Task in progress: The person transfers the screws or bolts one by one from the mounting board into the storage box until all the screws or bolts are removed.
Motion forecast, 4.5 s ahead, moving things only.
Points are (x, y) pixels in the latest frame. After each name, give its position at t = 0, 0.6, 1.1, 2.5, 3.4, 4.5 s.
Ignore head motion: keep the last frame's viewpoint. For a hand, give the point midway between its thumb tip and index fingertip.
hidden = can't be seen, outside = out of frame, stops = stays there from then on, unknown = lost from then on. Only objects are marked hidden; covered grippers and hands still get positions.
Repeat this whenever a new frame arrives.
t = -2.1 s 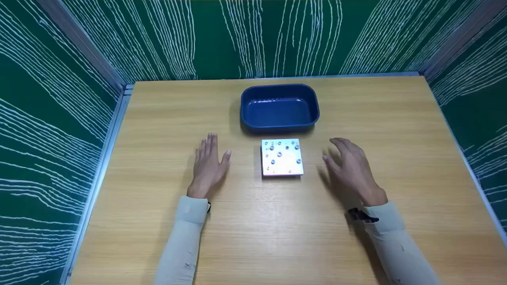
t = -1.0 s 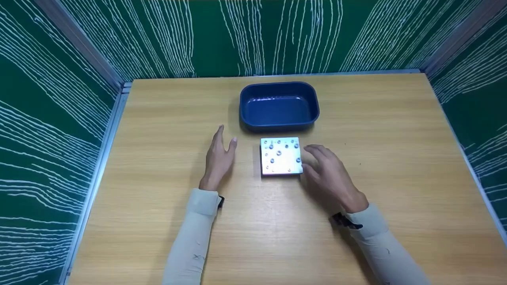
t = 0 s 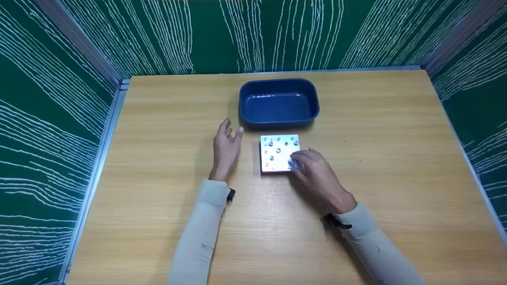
left hand: (245, 122) (251, 119) (252, 117) (256, 114) stops

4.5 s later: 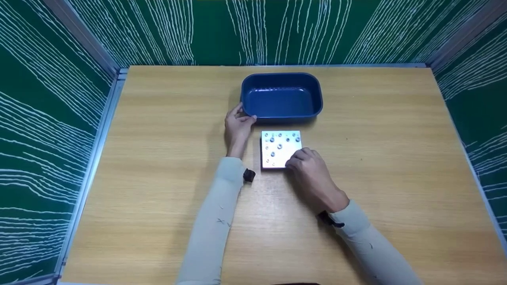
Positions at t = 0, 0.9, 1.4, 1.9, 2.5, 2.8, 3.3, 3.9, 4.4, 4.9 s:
small silver screw: hidden hidden hidden hidden hidden hidden hidden hidden (291, 152) (294, 130)
right hand: (299, 163) (296, 164) (298, 163) (298, 161) (298, 161) (299, 160) (299, 161) (302, 157) (305, 148) (306, 126)

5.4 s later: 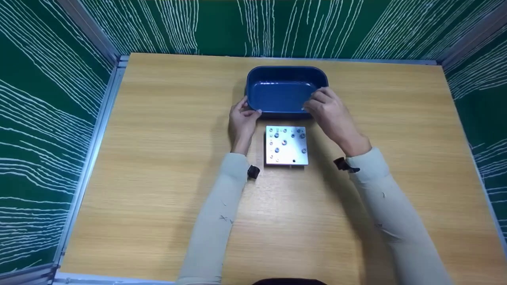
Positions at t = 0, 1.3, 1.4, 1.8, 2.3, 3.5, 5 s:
right hand: (316, 105) (310, 92) (310, 92) (312, 96) (316, 100) (317, 99) (300, 110)

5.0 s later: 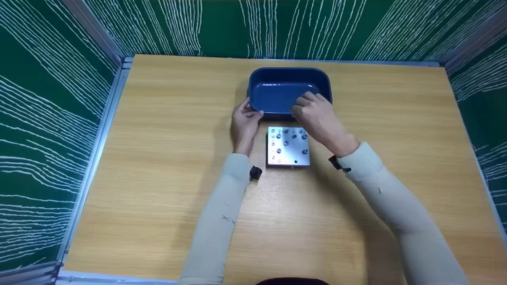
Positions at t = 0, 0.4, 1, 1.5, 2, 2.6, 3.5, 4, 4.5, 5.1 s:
right hand: (302, 110) (300, 117) (298, 134) (293, 149) (286, 157) (290, 158) (289, 157) (288, 159) (286, 158) (291, 155)

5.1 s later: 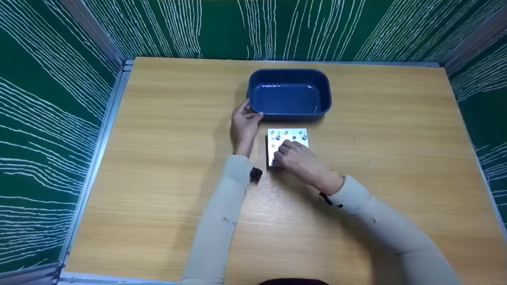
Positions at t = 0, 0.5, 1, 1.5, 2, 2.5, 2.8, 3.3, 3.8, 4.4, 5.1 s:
small silver screw: hidden hidden (283, 155) (289, 142) (297, 128) (304, 116) (308, 110) (309, 106) stops
right hand: (290, 156) (292, 155) (295, 148) (301, 137) (309, 124) (318, 109) (322, 104) (324, 100) (323, 98) (322, 99) (317, 104)

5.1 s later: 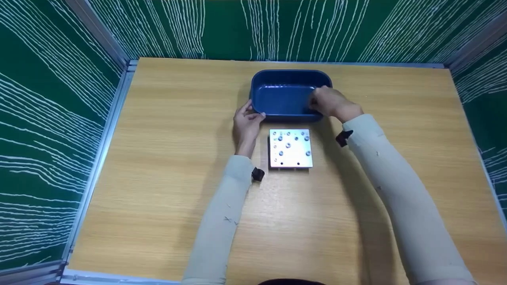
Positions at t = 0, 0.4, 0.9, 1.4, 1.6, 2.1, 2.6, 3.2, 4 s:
right hand: (320, 105) (318, 106) (319, 107) (319, 106) (319, 106) (319, 106) (316, 100) (318, 102) (306, 124)

